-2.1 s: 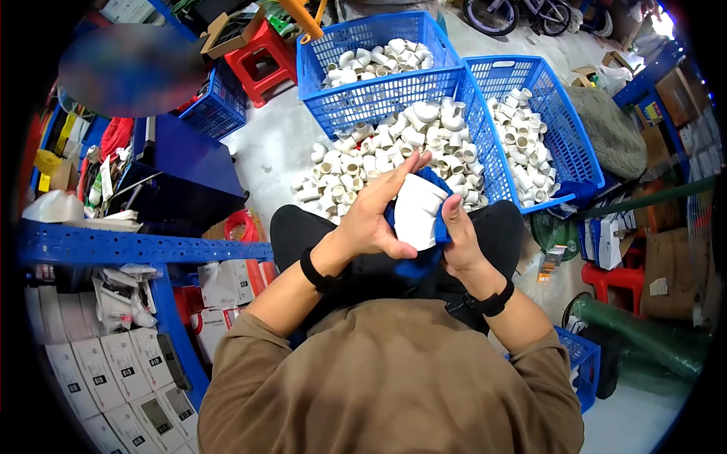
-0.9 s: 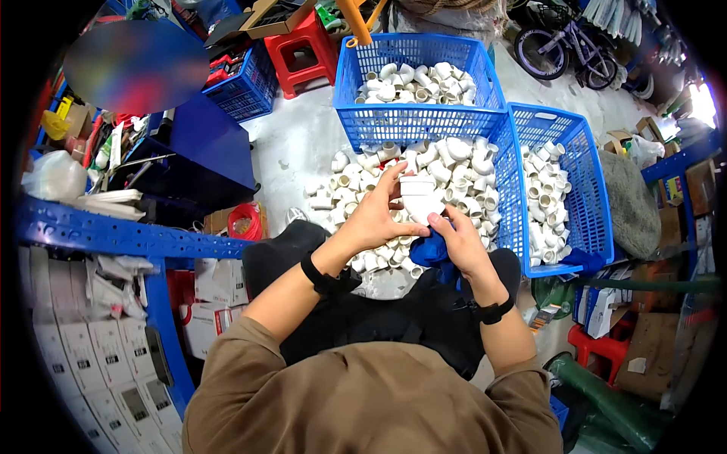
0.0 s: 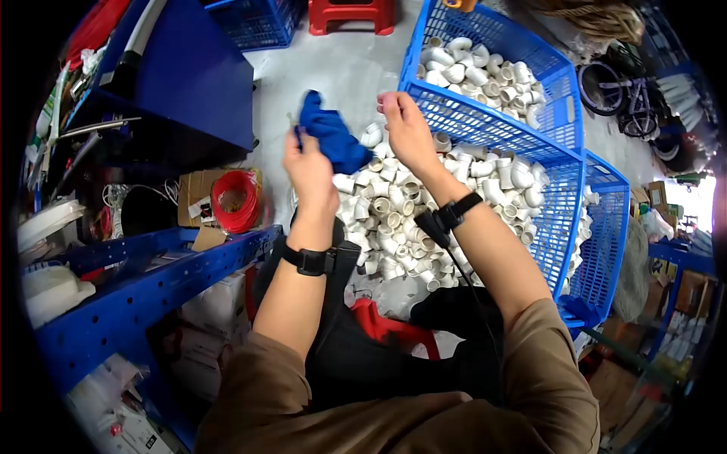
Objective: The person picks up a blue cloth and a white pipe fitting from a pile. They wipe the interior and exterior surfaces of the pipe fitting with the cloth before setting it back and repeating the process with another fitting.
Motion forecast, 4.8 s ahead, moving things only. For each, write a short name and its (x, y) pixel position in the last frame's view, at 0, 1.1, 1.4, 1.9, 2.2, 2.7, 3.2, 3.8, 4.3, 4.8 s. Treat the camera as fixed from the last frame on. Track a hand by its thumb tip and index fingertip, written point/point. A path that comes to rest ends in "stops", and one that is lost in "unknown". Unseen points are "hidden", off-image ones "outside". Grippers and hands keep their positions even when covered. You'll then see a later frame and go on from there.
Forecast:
blue cloth: (333, 136) (331, 134) (359, 145) (359, 155) (322, 148) (298, 144) (438, 206) (490, 229) (499, 233) (483, 236)
white elbow pipe fitting: hidden (333, 161) (333, 161) (333, 161) (332, 160) (316, 145) (463, 210) (473, 244) (490, 247) (493, 236)
left hand: (307, 128)/(313, 120) (340, 148)/(330, 130) (366, 156)/(354, 137) (363, 176)/(355, 149) (330, 173)/(318, 142) (304, 158)/(295, 139) (447, 207)/(426, 182) (495, 237)/(481, 227) (502, 244)/(499, 229) (484, 216)/(498, 214)
right hand: (386, 95)/(380, 97) (341, 179)/(347, 163) (353, 188)/(358, 172) (336, 184)/(346, 166) (318, 164)/(341, 148) (319, 152)/(335, 122) (449, 252)/(475, 174) (476, 246)/(494, 213) (498, 255)/(517, 216) (511, 268)/(526, 220)

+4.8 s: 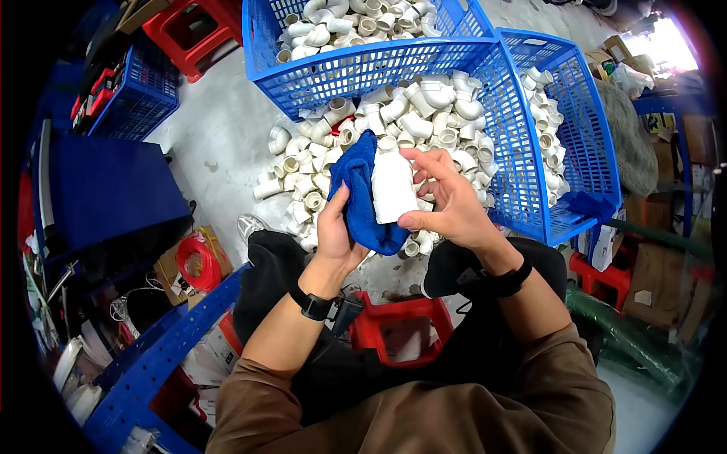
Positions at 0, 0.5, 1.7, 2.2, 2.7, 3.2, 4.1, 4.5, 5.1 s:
blue cloth: (361, 199) (394, 195) (376, 189) (408, 196) (430, 193) (428, 178) (415, 188) (398, 217) (376, 70)
white elbow pipe fitting: (393, 186) (404, 213) (404, 184) (373, 186) (374, 169) (403, 201) (391, 178) (362, 171) outside
left hand: (344, 177)/(374, 161) (402, 216)/(397, 198) (383, 203)/(364, 152) (411, 216)/(365, 148) (389, 191)/(355, 145) (421, 228)/(389, 172) (410, 209)/(384, 156) (377, 196)/(338, 157) (338, 185)/(297, 154)
right hand: (401, 227)/(403, 152) (391, 222)/(402, 160) (397, 216)/(413, 150) (430, 177)/(406, 159) (433, 173)/(436, 161) (420, 168)/(430, 157) (405, 197)/(401, 183) (377, 187)/(378, 184) (374, 32)/(366, 44)

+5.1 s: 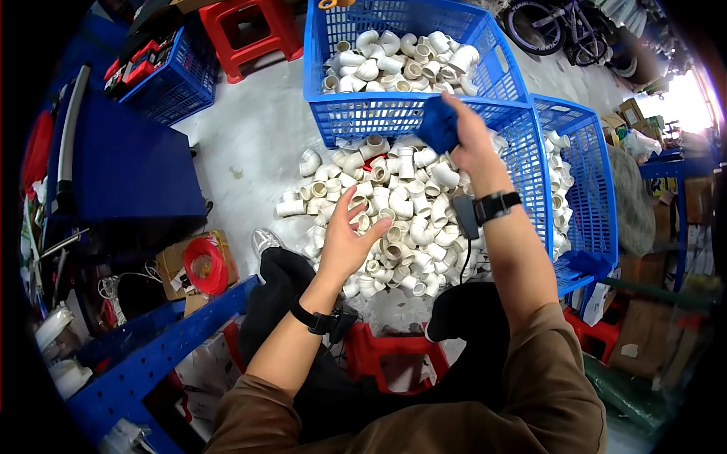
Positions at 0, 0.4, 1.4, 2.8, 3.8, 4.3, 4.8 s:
blue cloth: (438, 125) (309, 209) (256, 224) (401, 249) (400, 241) (418, 235) (424, 228)
white tee pipe fitting: (291, 205) (291, 205) (291, 205) (413, 221) (423, 238) (448, 220) (455, 202)
left hand: (389, 223)/(350, 185) (289, 221)/(282, 213) (258, 255)/(251, 242) (404, 249)/(379, 229) (402, 207)/(419, 212) (434, 225)/(431, 212) (433, 221)/(413, 193)
right hand: (443, 90)/(433, 99) (319, 183)/(323, 183) (285, 218)/(295, 200) (431, 234)/(432, 212) (440, 227)/(437, 219) (455, 214)/(456, 197) (491, 190)/(463, 187)

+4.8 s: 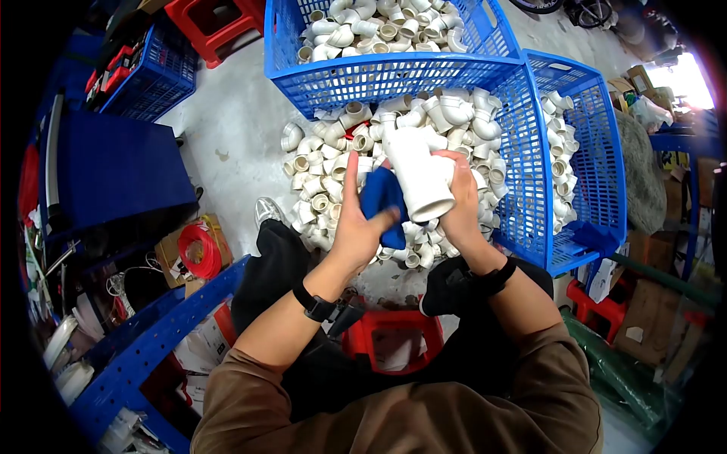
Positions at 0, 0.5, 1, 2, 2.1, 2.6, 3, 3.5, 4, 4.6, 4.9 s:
blue cloth: (384, 204) (390, 236) (412, 217) (410, 200) (414, 188) (418, 183) (429, 176) (470, 207) (523, 257) (568, 187) (574, 182)
white tee pipe fitting: (418, 174) (387, 180) (378, 171) (378, 173) (393, 204) (400, 213) (406, 213) (423, 210) (506, 208) (591, 165) hidden
left hand: (393, 197)/(371, 165) (393, 216)/(361, 132) (407, 200)/(352, 133) (397, 206)/(354, 136) (411, 239)/(395, 159) (414, 243)/(388, 162) (424, 243)/(395, 165) (419, 242)/(414, 172) (529, 261)/(495, 166) (540, 249)/(530, 217) (531, 261)/(527, 246)
right hand: (461, 158)/(430, 155) (417, 192)/(415, 164) (411, 215)/(415, 195) (407, 202)/(416, 205) (408, 199)/(420, 195) (423, 195)/(415, 172) (426, 197)/(419, 178) (474, 192)/(470, 180) (548, 214)/(519, 199) (600, 183)/(581, 176) (605, 193)/(587, 182)

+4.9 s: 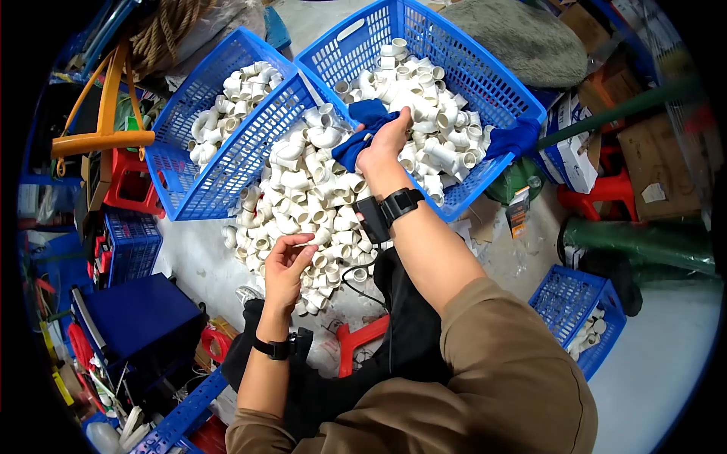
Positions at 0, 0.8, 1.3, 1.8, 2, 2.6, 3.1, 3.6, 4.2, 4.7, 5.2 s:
blue cloth: (363, 131) (266, 201) (311, 137) (298, 142) (295, 147) (278, 178) (274, 207) (273, 225) (300, 243) (283, 222) (282, 228)
white curved trap pipe fitting: hidden hidden (285, 215) (285, 215) (289, 214) (270, 214) (243, 247) (233, 228) (253, 238) (260, 224) (246, 209)
left hand: (312, 246)/(309, 235) (281, 233)/(281, 226) (306, 234)/(295, 219) (309, 230)/(303, 221) (309, 231)/(304, 229) (271, 220)/(276, 230) (276, 247)/(252, 229) (250, 229)/(247, 221) (276, 246)/(248, 221) (291, 247)/(266, 221) (270, 225)/(250, 210)
right hand: (407, 105)/(390, 112) (271, 179)/(270, 176) (312, 123)/(309, 115) (303, 141)/(305, 116) (299, 144)/(300, 121) (290, 201)/(278, 182) (261, 215)/(270, 176) (261, 229)/(272, 190) (270, 188)/(267, 213) (269, 206)/(275, 203) (266, 217)/(257, 219)

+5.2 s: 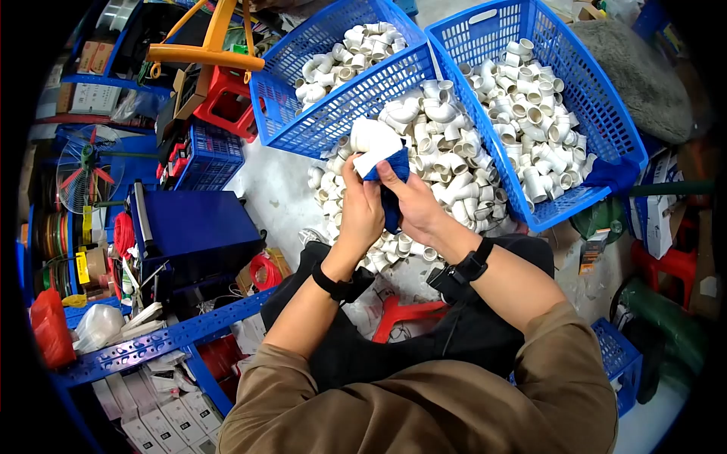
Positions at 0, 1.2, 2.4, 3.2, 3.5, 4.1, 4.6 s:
blue cloth: (391, 179) (390, 172) (394, 213) (412, 194) (455, 153) (459, 149) (470, 111)
white curved trap pipe fitting: (374, 145) (366, 177) (356, 179) (415, 142) (419, 122) (371, 40) hidden
left hand: (380, 172)/(361, 152) (351, 170)/(360, 167) (308, 182)/(349, 161) (399, 153)/(383, 149) (384, 127)/(403, 140) (336, 64)/(363, 72) (377, 138)/(369, 138)
right hand: (380, 163)/(367, 162) (386, 172)/(391, 166) (389, 182)/(370, 186) (430, 154)/(394, 159) (471, 139)/(455, 131) (469, 130)/(464, 110) (487, 100)/(468, 79)

